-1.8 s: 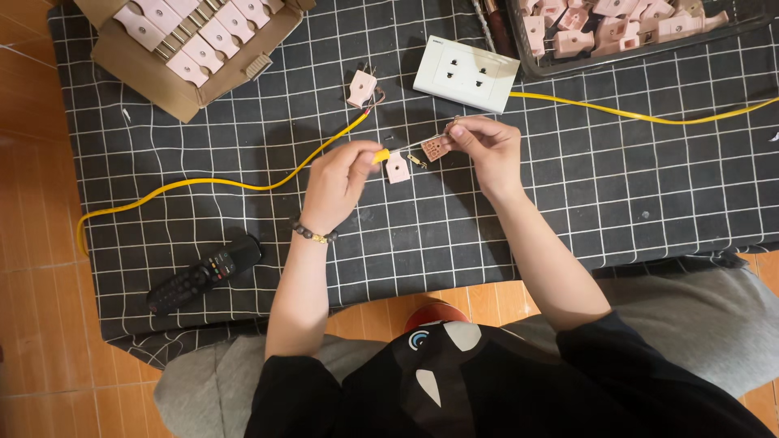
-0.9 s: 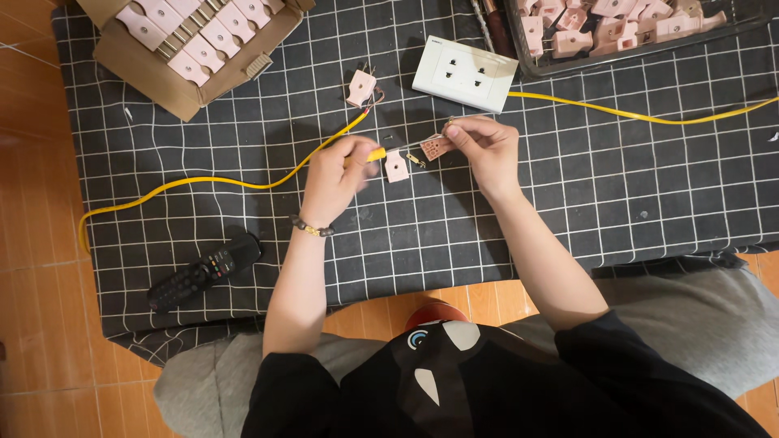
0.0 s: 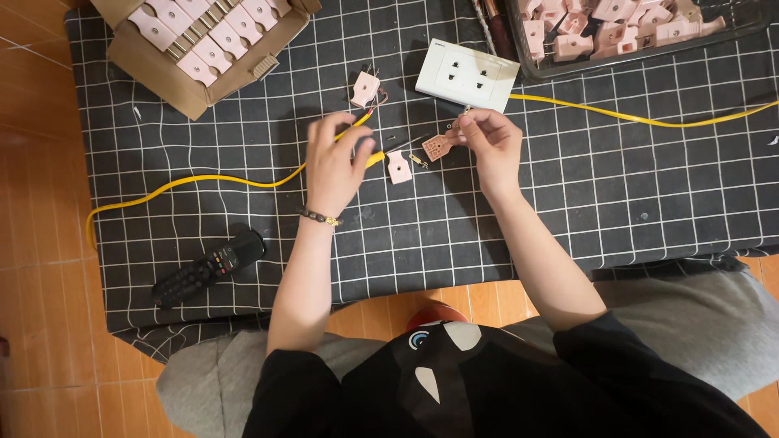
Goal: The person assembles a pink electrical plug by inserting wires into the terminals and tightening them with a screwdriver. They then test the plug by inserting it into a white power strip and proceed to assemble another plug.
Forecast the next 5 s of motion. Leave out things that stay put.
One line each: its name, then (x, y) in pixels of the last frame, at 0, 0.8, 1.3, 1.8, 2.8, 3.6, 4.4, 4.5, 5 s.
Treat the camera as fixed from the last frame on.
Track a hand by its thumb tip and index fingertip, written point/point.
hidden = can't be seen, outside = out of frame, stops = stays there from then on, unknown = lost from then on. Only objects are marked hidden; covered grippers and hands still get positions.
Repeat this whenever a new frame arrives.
yellow and blue screwdriver: (379, 157) hidden hidden hidden hidden (366, 136) (361, 155) stops
yellow cable with stripped ends: (223, 178) (243, 175) (245, 174) (244, 175) (238, 188) stops
brass plug pin: (466, 111) (443, 127) (442, 133) (437, 144) (416, 164) (432, 141) stops
left hand: (367, 139)/(367, 133) (396, 157)/(409, 153) (392, 154)/(406, 147) (397, 159)/(409, 151) (404, 157)/(411, 160) (346, 142)/(361, 131) (364, 157)/(368, 147) (363, 157)/(368, 146) (365, 155)/(369, 133)
right hand: (462, 116)/(459, 117) (453, 123)/(452, 123) (448, 131)/(448, 127) (437, 143)/(439, 143) (419, 160)/(420, 159) (436, 136)/(435, 135) stops

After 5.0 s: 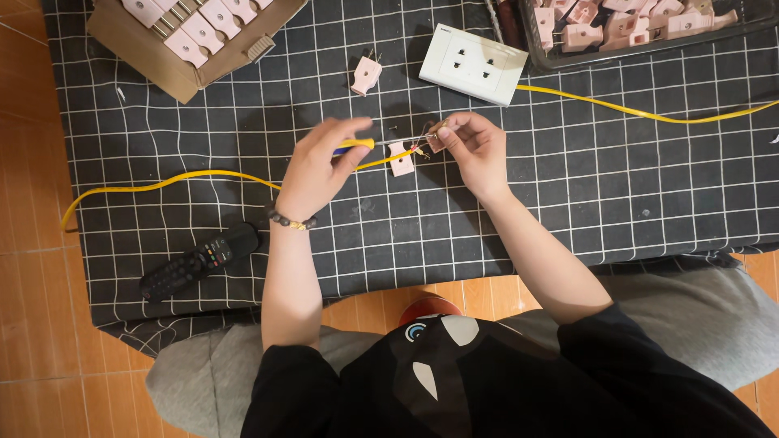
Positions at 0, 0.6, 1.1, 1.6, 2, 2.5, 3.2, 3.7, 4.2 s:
yellow and blue screwdriver: (366, 144) (366, 142) (367, 141) (392, 157) (369, 138) (377, 137) (397, 155) (397, 158) (401, 161)
pink plug half with ribbed interior: (436, 140) (435, 140) (438, 137) (440, 138) (439, 134) (436, 141) (423, 142) (421, 144) (435, 140)
brass plug pin: (435, 133) (433, 133) (442, 119) (443, 118) (408, 90) (418, 113) (432, 137) (429, 139) hidden
brass plug pin: (420, 152) (420, 152) (420, 152) (420, 152) (417, 149) (441, 123) (442, 134) (437, 139) (449, 122)
left hand: (366, 145)/(371, 121) (366, 143)/(380, 126) (380, 150)/(368, 139) (404, 165)/(394, 156) (381, 138)/(370, 135) (385, 138)/(380, 133) (412, 156)/(412, 144) (411, 159)/(412, 145) (414, 164)/(413, 154)
right hand: (439, 130)/(442, 127) (439, 130)/(441, 127) (446, 118)/(448, 117) (443, 118)/(448, 119) (417, 155)/(425, 147) (442, 123)/(438, 124) (425, 141)/(423, 139) (423, 149)/(426, 144) (456, 117)/(455, 117)

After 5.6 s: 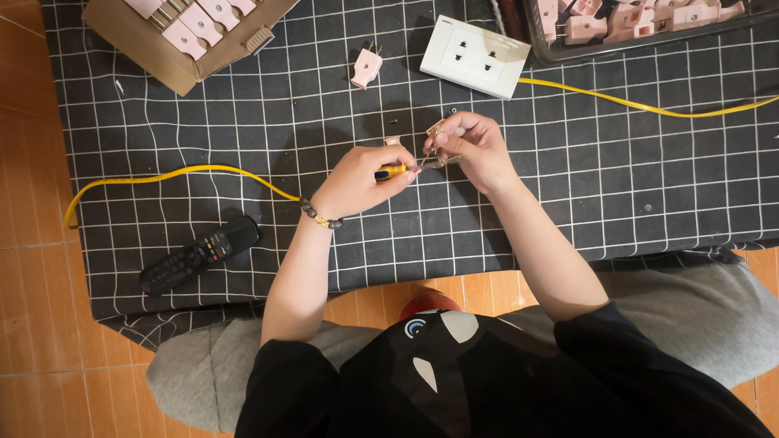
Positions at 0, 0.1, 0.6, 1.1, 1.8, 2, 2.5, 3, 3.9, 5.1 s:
yellow and blue screwdriver: (399, 169) (399, 160) (404, 151) (406, 153) (366, 140) (368, 139) (370, 142) (374, 140) (386, 140) (345, 116)
brass plug pin: (443, 159) (446, 154) (435, 152) (438, 152) (450, 137) (450, 137) hidden hidden (453, 136) (432, 96)
brass plug pin: (435, 140) (435, 141) (430, 142) (436, 130) (440, 126) (438, 129) (441, 127) (444, 125) (444, 124) (441, 97)
left hand: (411, 175)/(416, 170) (406, 164)/(414, 164) (423, 156)/(421, 143) (418, 157)/(424, 147) (365, 136)/(370, 129) (366, 135)/(371, 130) (374, 146)/(376, 134) (372, 143)/(384, 123) (376, 144)/(396, 124) (394, 140)/(396, 134)
right hand: (435, 136)/(439, 136) (437, 131)/(439, 130) (431, 133)/(437, 128) (435, 131)/(439, 120) (444, 120)/(449, 107) (443, 120)/(449, 110) (440, 119)/(446, 110) (446, 119)/(452, 108) (446, 117)/(451, 107) (535, 397)/(581, 386)

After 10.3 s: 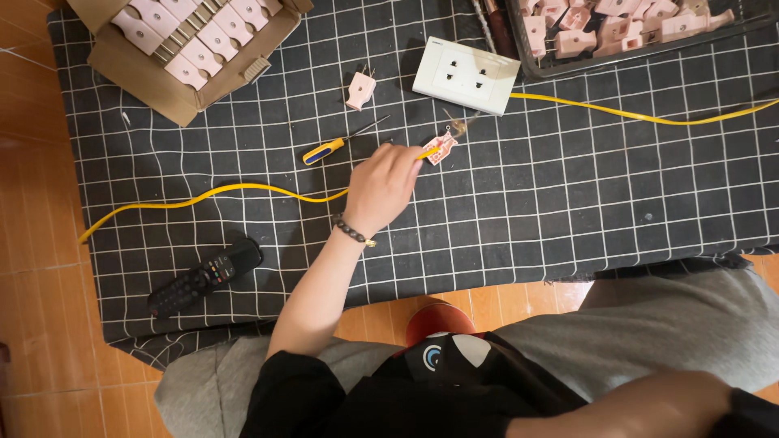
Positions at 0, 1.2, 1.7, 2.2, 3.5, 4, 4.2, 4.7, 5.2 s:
yellow cable with stripped ends: (258, 186) (258, 187) (260, 190) (259, 188) (261, 189) (246, 190) (246, 187) (247, 192) (240, 188)
pink plug half with ribbed interior: (439, 148) (442, 159) (444, 163) (441, 161) (440, 152) (436, 153) (438, 153) (431, 140) (415, 127)
brass plug pin: (454, 123) (459, 133) (455, 130) (458, 129) (473, 180) (432, 134) (435, 130) hidden hidden
brass plug pin: (464, 127) (471, 139) (467, 134) (469, 135) (481, 185) (443, 139) (445, 134) hidden hidden
left hand: (416, 160)/(417, 156) (427, 164)/(429, 158) (457, 184)/(425, 159) (447, 179)/(430, 157) (445, 175)/(449, 181) (427, 156)/(408, 165) (426, 154)/(412, 157) (425, 156)/(410, 161) (420, 152)/(408, 148)

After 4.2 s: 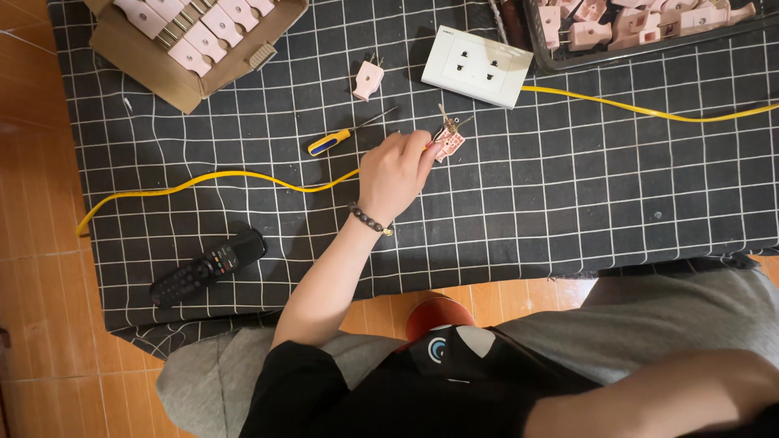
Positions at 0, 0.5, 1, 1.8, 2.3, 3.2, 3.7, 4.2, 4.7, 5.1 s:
yellow cable with stripped ends: (254, 175) (255, 181) (248, 177) (237, 195) (236, 199) (235, 202) stops
pink plug half with ribbed interior: (449, 144) (443, 129) (427, 118) (416, 156) (412, 162) (412, 163) (410, 160) (408, 169) (412, 172) (414, 172)
left hand: (437, 145)/(422, 148) (435, 147)/(420, 152) (431, 142)/(418, 139) (409, 146)/(417, 138) (407, 150)/(410, 144) (407, 156)/(410, 138) (388, 164)/(394, 163) (397, 156)/(405, 151) (403, 160)/(406, 160) (404, 161)/(407, 166)
right hand: outside (486, 170)/(494, 167) (433, 117)/(420, 112) (408, 171)/(399, 164) (407, 173)/(396, 171) (409, 165)/(408, 183) (408, 161)/(401, 174) (404, 179)/(406, 186) stops

